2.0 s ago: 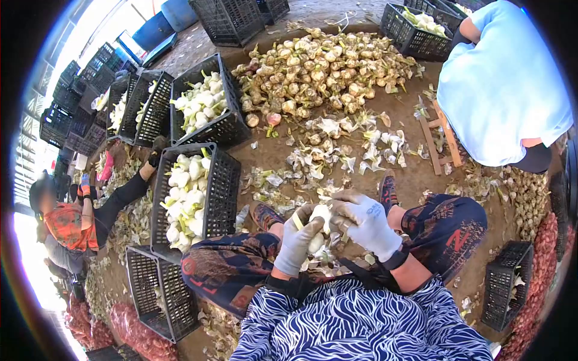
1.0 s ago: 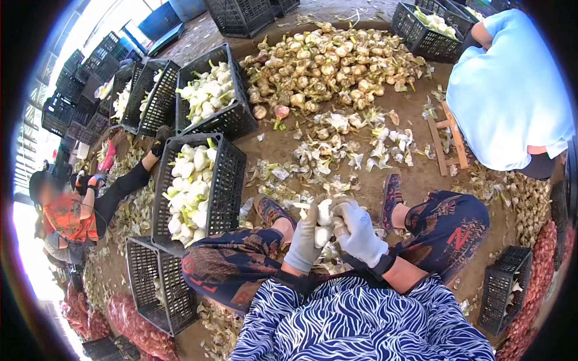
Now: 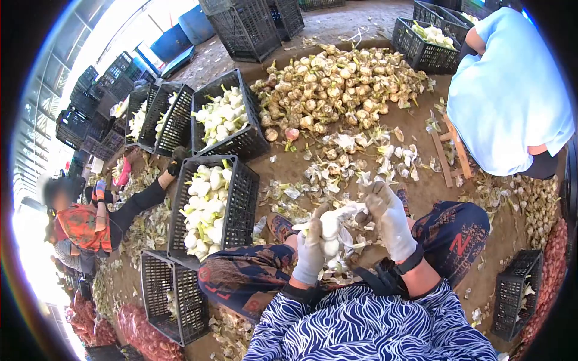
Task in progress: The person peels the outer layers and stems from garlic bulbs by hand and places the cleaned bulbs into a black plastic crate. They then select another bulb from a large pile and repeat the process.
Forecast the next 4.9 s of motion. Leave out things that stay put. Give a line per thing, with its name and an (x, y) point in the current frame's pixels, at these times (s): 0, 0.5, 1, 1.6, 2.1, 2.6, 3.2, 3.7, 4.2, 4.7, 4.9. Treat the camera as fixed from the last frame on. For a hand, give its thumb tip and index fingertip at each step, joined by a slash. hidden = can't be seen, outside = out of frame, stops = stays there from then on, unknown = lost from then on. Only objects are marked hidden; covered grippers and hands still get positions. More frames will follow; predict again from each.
large white garlic bulb: (330, 226) (311, 227) (324, 157) (229, 146) hidden hidden hidden hidden hidden hidden hidden
pinkish garlic bulb with green stem: (292, 134) (292, 134) (292, 134) (292, 134) (292, 134) (289, 145) (285, 160) (305, 135) (308, 136) (307, 134) (306, 139)
small garlic bulb with green stem: hidden hidden hidden hidden hidden hidden (318, 156) (329, 164) (342, 172) stops
left hand: (315, 220)/(327, 208) (282, 214)/(317, 196) (279, 139)/(315, 112) (228, 147)/(226, 148) (281, 117)/(277, 120) (295, 145)/(293, 137) (283, 147)/(283, 152) (316, 136)/(303, 127) (323, 139)/(302, 129) (293, 132)/(311, 134) (293, 135)/(307, 135)
right hand: (362, 203)/(361, 192) (375, 240)/(378, 231) (326, 195)/(335, 123) (346, 153)/(346, 152) (357, 152)/(354, 141) (354, 186)/(350, 187) (334, 185)/(325, 175) (314, 127)/(316, 130) (319, 124)/(315, 127) (320, 137)/(315, 137) (319, 136)/(318, 141)

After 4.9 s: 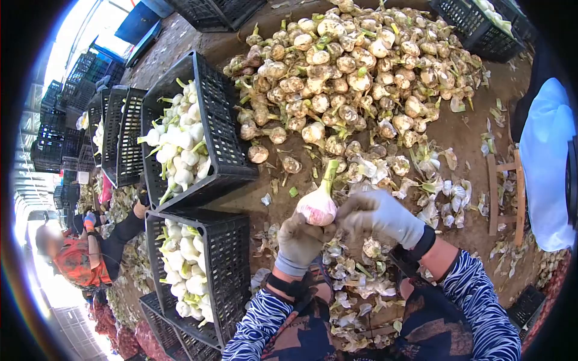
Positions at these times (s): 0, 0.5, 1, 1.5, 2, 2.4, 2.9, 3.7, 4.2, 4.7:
pinkish garlic bulb with green stem: (317, 208) (332, 213) (328, 213) (325, 211) (339, 182) (333, 216) (322, 219) (321, 224) (284, 223) (310, 230)
left hand: (294, 215)/(319, 197) (337, 219)/(326, 193) (302, 195)/(348, 202) (308, 203)/(324, 192) (297, 199)/(318, 181) (314, 206)/(335, 197) (297, 208)/(313, 189) (300, 211)/(304, 197) (263, 210)/(286, 190) (294, 208)/(320, 200)
right hand: (346, 225)/(342, 225) (346, 199)/(341, 200) (358, 202)/(357, 194) (347, 236)/(337, 227) (358, 207)/(348, 199) (347, 242)/(340, 238) (372, 221)/(370, 182) (330, 235)/(337, 218) (371, 213)/(374, 218) (341, 223)/(321, 209)

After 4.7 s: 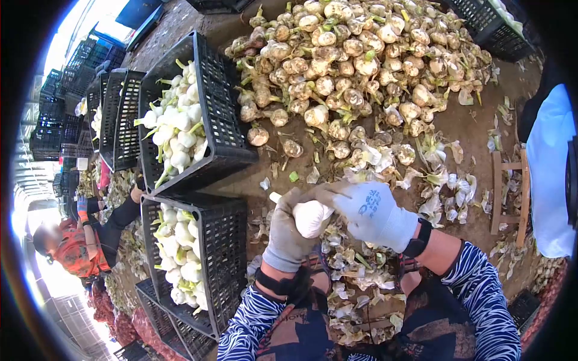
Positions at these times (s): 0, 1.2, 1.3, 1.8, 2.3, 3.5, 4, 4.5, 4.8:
pinkish garlic bulb with green stem: (310, 218) (306, 199) (308, 201) (346, 201) (338, 204) (161, 161) stops
small garlic bulb with green stem: (373, 238) (373, 238) (373, 238) (373, 238) (373, 238) (358, 209) (344, 209) (355, 202) (347, 203)
left hand: (294, 193)/(322, 186) (305, 207)/(306, 184) (309, 208)/(309, 187) (343, 211)/(337, 190) (338, 198)/(338, 183) (365, 230)/(354, 193) (353, 214)/(343, 195) (360, 220)/(341, 185) (319, 187)/(348, 196)
right hand: (343, 212)/(323, 195) (354, 246)/(348, 223) (353, 243)/(350, 216) (351, 220)/(355, 185) (360, 203)/(355, 188) (371, 203)/(370, 198) (361, 197)/(353, 198) (368, 199)/(362, 197) (361, 207)/(352, 201)

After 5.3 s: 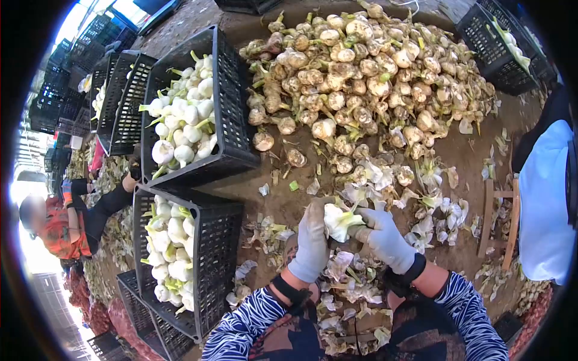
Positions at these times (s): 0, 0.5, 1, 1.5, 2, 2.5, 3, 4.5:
small garlic bulb with green stem: (336, 221) (339, 222) (356, 213) (333, 224) (332, 221) (306, 229) (329, 230) (325, 230)
left hand: (321, 208)/(331, 198) (338, 227)/(338, 205) (340, 226)/(350, 200) (317, 209)/(338, 194) (326, 217)/(321, 186) (293, 214)/(323, 182) (313, 208)/(332, 203) (314, 212)/(327, 187)
right hand: (348, 233)/(344, 227) (353, 240)/(348, 238) (389, 216)/(379, 210) (421, 184)/(414, 190) (340, 237)/(344, 218) (357, 225)/(357, 203) (343, 227)/(344, 220) (357, 212)/(357, 207)

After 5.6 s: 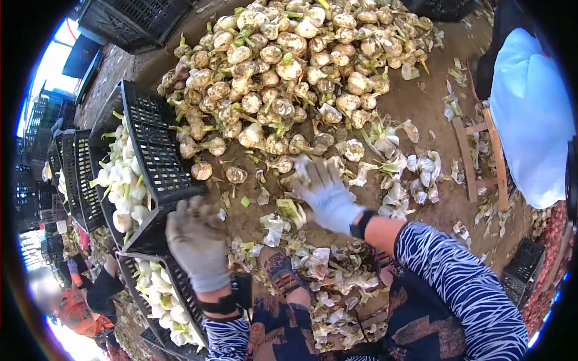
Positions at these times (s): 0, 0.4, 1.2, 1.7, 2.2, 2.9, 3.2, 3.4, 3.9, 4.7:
garlic bulb with pale stem: hidden (305, 182) (288, 226) (287, 243) (291, 228) (284, 232) (299, 247) (290, 244) (294, 259) (281, 229)
left hand: (171, 215)/(184, 196) (306, 234)/(295, 214) (299, 230)/(282, 210) (307, 253)/(280, 226) (255, 234)/(288, 216) (259, 231)/(287, 215) (285, 249)/(301, 224) (275, 246)/(290, 221) (276, 260)/(300, 230) (261, 234)/(265, 217)
right hand: (309, 213)/(297, 183) (338, 252)/(328, 237) (317, 221)/(324, 204) (296, 234)/(294, 234) (308, 223)/(304, 213) (303, 201)/(294, 206) (307, 201)/(306, 189) (309, 231)/(303, 214) (307, 211)/(304, 204) (296, 229)/(297, 223)

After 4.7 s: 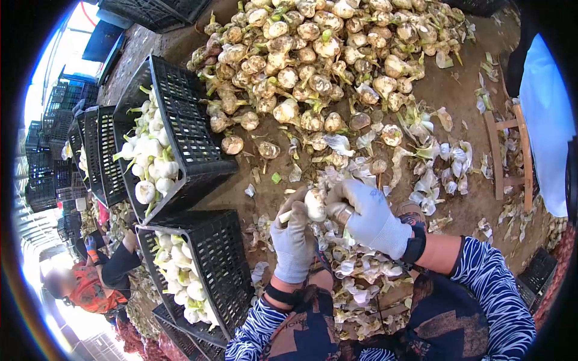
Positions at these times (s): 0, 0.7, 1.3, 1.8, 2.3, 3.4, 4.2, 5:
garlic bulb with pale stem: (316, 204) (311, 213) (276, 205) (286, 230) (315, 223) (300, 210) (309, 211) (303, 202)
left hand: (295, 207)/(300, 192) (295, 210)/(298, 202) (247, 209)/(270, 198) (262, 224)/(284, 204) (287, 231)/(305, 202) (289, 231)/(287, 209) (293, 227)/(294, 204) (284, 209)/(287, 190)
right hand: (333, 204)/(335, 198) (326, 213)/(334, 206) (356, 284)/(352, 275) (317, 231)/(314, 215) (342, 220)/(343, 213) (347, 195)/(348, 191) (324, 200)/(320, 205) (333, 231)/(323, 217)

